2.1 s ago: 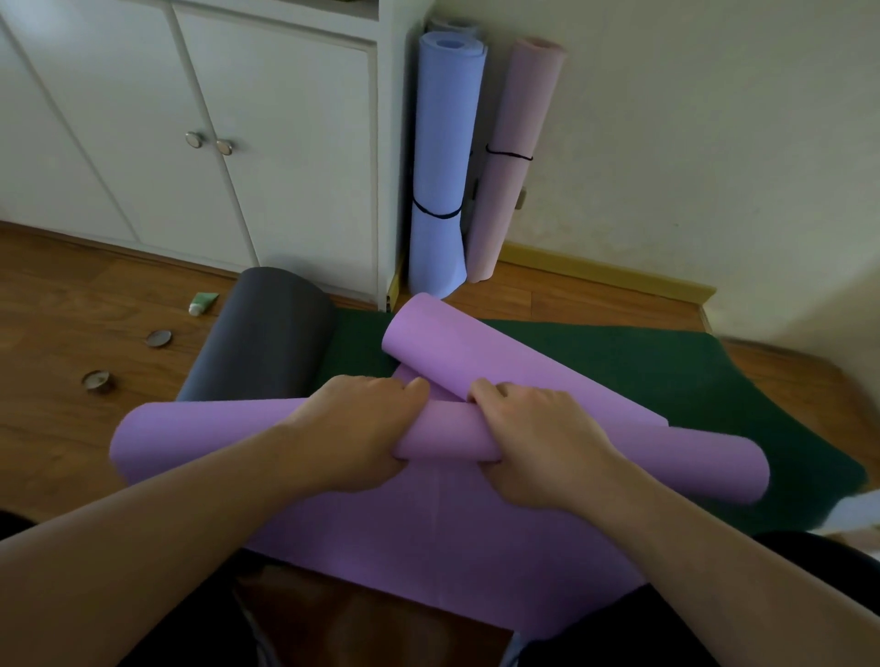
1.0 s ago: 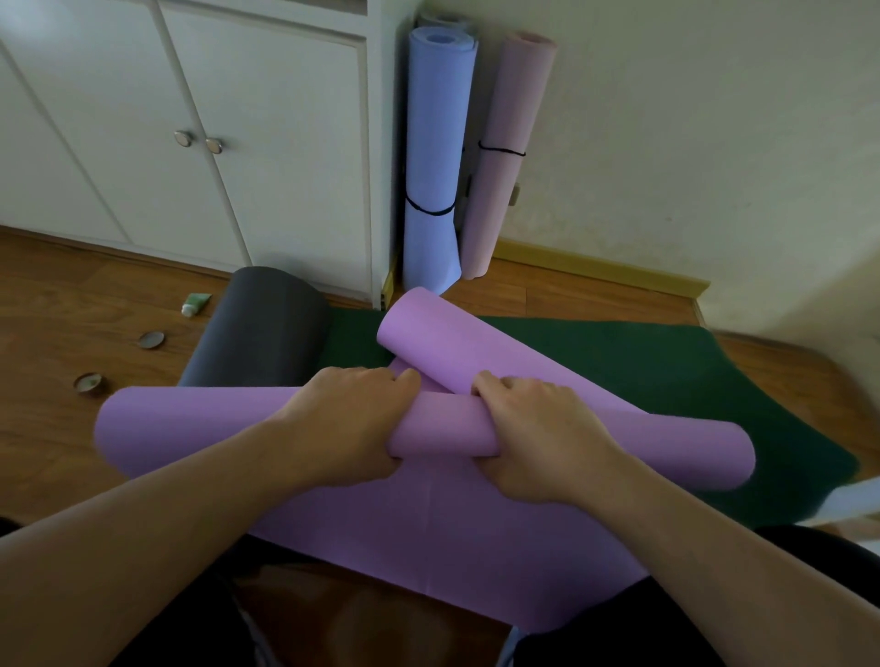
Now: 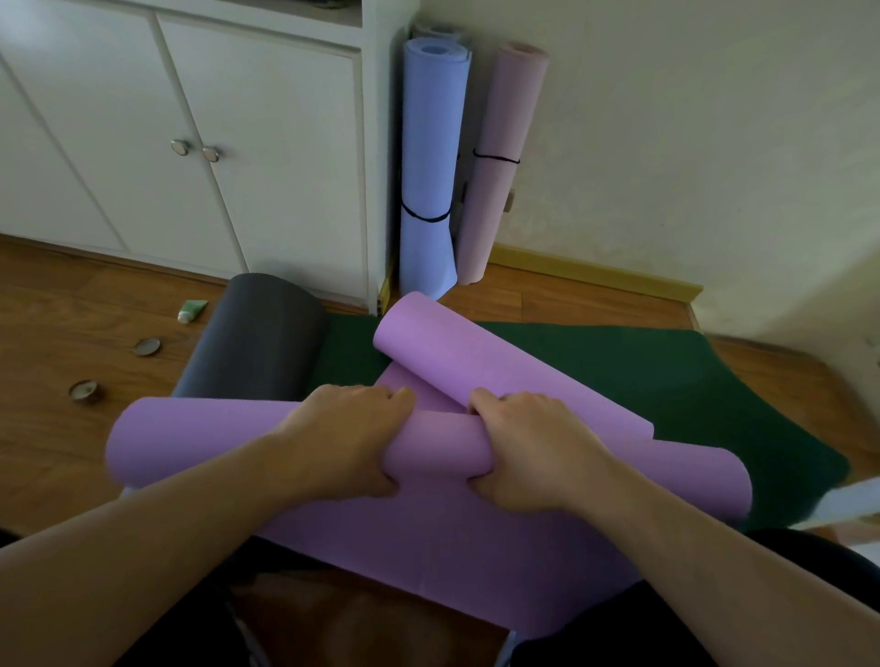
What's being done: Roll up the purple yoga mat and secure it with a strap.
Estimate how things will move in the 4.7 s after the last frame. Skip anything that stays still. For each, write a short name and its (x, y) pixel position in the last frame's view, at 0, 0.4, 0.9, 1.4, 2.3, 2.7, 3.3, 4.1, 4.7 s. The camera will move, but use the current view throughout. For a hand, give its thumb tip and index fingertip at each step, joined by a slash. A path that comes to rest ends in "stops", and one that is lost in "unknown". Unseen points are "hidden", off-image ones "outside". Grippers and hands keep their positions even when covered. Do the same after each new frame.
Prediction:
left hand: (404, 482)/(401, 417) (400, 476)/(394, 418) (407, 481)/(394, 422) (401, 483)/(400, 415) (396, 494)/(402, 413) (406, 480)/(408, 416) (409, 480)/(417, 407) (413, 497)/(418, 404) (404, 490)/(401, 409)
right hand: (476, 471)/(481, 423) (459, 466)/(481, 414) (460, 480)/(478, 412) (457, 489)/(473, 413) (456, 488)/(474, 427) (458, 482)/(479, 422) (471, 479)/(492, 424) (470, 481)/(478, 415) (456, 488)/(473, 418)

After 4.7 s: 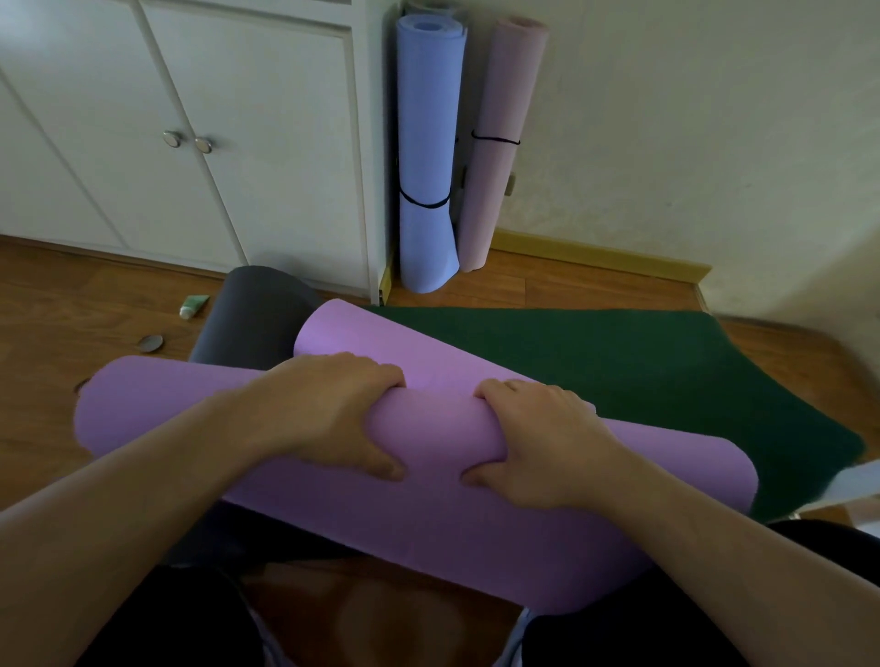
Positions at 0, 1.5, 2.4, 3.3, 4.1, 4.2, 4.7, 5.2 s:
purple yoga mat: (429, 448) (429, 438) (439, 434) (435, 430) (434, 442) (433, 440) (437, 440) (441, 441)
left hand: (407, 480)/(402, 398) (409, 461)/(409, 376) (404, 470)/(413, 371) (422, 463)/(414, 380) (408, 481)/(411, 393) (409, 472)/(409, 392) (410, 477)/(420, 394) (414, 477)/(429, 387)
right hand: (460, 476)/(476, 406) (469, 483)/(480, 384) (472, 465)/(481, 387) (478, 464)/(486, 384) (467, 477)/(480, 390) (469, 483)/(478, 381) (469, 484)/(479, 401) (463, 487)/(475, 402)

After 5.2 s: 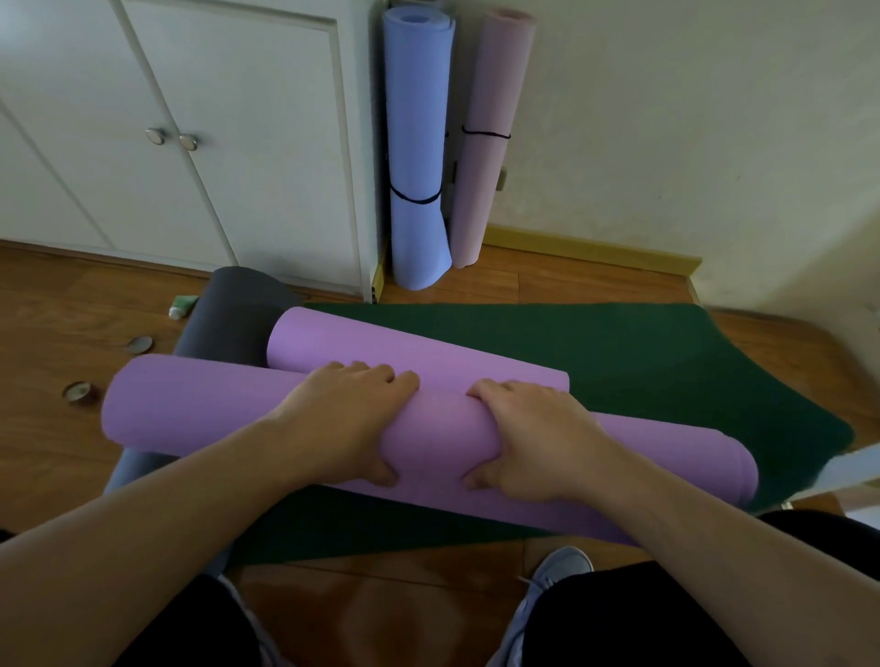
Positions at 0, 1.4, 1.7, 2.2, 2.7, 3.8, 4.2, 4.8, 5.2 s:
purple yoga mat: (435, 437) (431, 434) (425, 430) (423, 432) (421, 440) (416, 442) stops
left hand: (408, 474)/(422, 384) (405, 480)/(406, 400) (404, 469)/(399, 389) (403, 471)/(399, 390) (399, 481)/(397, 394) (398, 485)/(390, 408) (398, 489)/(390, 407) (397, 487)/(396, 397) (394, 481)/(395, 389)
right hand: (458, 483)/(469, 398) (470, 469)/(462, 389) (467, 482)/(458, 370) (463, 485)/(456, 370) (462, 493)/(453, 376) (459, 492)/(455, 396) (458, 495)/(455, 399) (459, 493)/(451, 391) (454, 488)/(443, 378)

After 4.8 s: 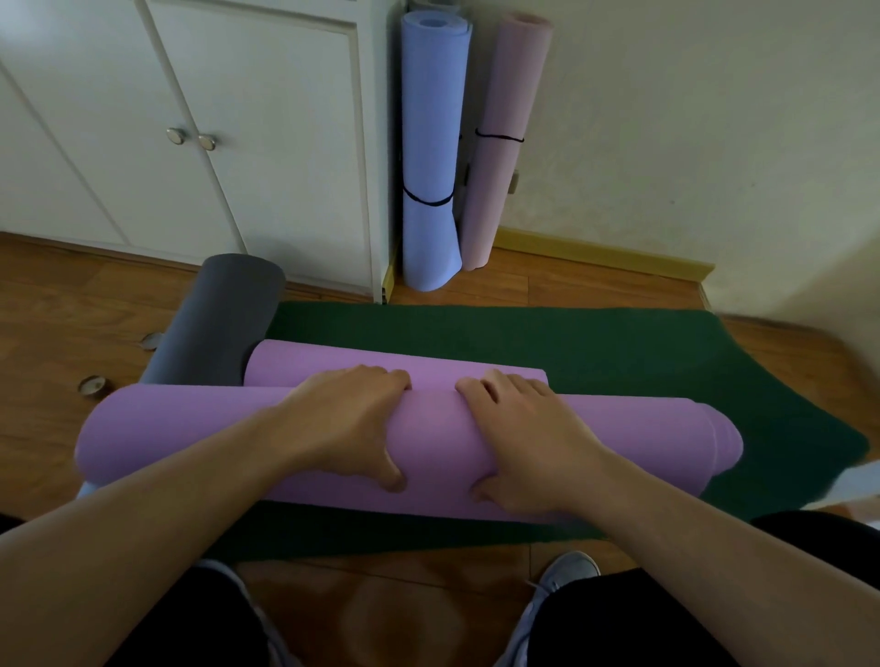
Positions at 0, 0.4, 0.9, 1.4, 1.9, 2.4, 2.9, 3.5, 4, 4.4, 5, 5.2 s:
purple yoga mat: (426, 446) (426, 445) (429, 447) (428, 455) (426, 454) (427, 453) (423, 454) (417, 456) (399, 429) (385, 456) (365, 475) (363, 486)
left hand: (410, 487)/(408, 397) (407, 480)/(408, 390) (405, 483)/(408, 396) (401, 496)/(412, 401) (400, 494)/(409, 400) (404, 495)/(409, 401) (404, 494)/(409, 399) (424, 489)/(431, 389) (391, 456)/(393, 363) (466, 448)/(453, 350) (471, 456)/(444, 363) (482, 464)/(450, 371)
right hand: (470, 494)/(463, 392) (465, 489)/(456, 380) (463, 490)/(453, 384) (466, 488)/(456, 406) (457, 490)/(454, 402) (450, 484)/(450, 387) (455, 488)/(452, 392) (448, 473)/(437, 376) (596, 302)/(609, 327) (509, 312)/(544, 302) (545, 273)/(493, 342) (533, 297)/(515, 356)

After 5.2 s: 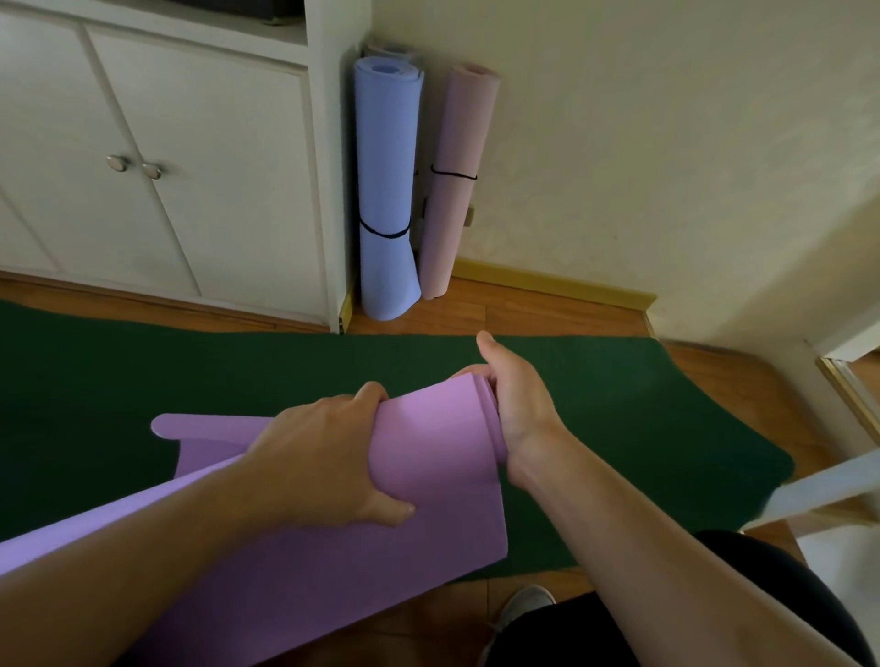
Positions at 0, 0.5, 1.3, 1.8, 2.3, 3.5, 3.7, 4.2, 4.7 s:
purple yoga mat: (296, 539) (285, 545) (263, 552) (238, 502) (262, 461) (318, 492) (337, 490) stops
left hand: (422, 509)/(393, 411) (409, 510)/(378, 418) (409, 500)/(369, 410) (355, 493)/(331, 337) (293, 451)/(271, 345) (306, 514)/(312, 423) (312, 524)/(332, 401) (306, 530)/(320, 412) (314, 543)/(330, 420)
right hand: (473, 337)/(457, 395) (456, 356)/(454, 410) (374, 395)/(401, 396) (450, 363)/(465, 334) (501, 347)/(504, 326) (372, 512)/(365, 396) (378, 505)/(378, 411) (364, 508)/(366, 408) (363, 514)/(360, 408)

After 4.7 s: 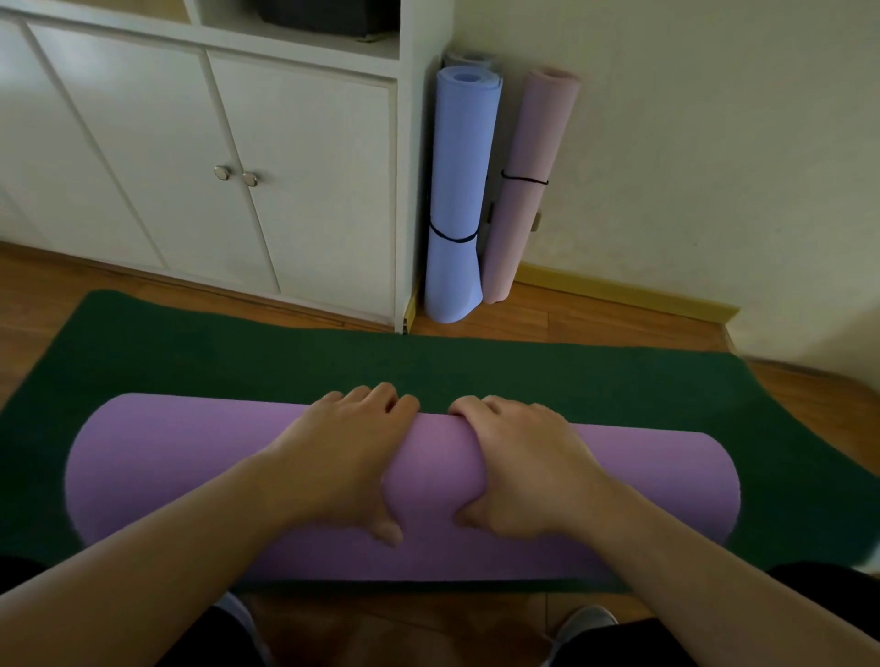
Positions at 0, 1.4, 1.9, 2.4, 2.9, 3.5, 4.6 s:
purple yoga mat: (419, 491) (415, 508) (417, 502) (416, 492) (430, 497) (420, 483) (424, 470)
left hand: (402, 536)/(415, 418) (415, 535)/(415, 442) (411, 529)/(416, 436) (419, 515)/(427, 410) (423, 512)/(437, 409) (419, 501)/(429, 407) (419, 487)/(434, 388)
right hand: (449, 513)/(446, 409) (461, 534)/(452, 427) (460, 534)/(450, 414) (460, 532)/(449, 395) (460, 525)/(453, 397) (457, 514)/(453, 384) (464, 500)/(459, 377)

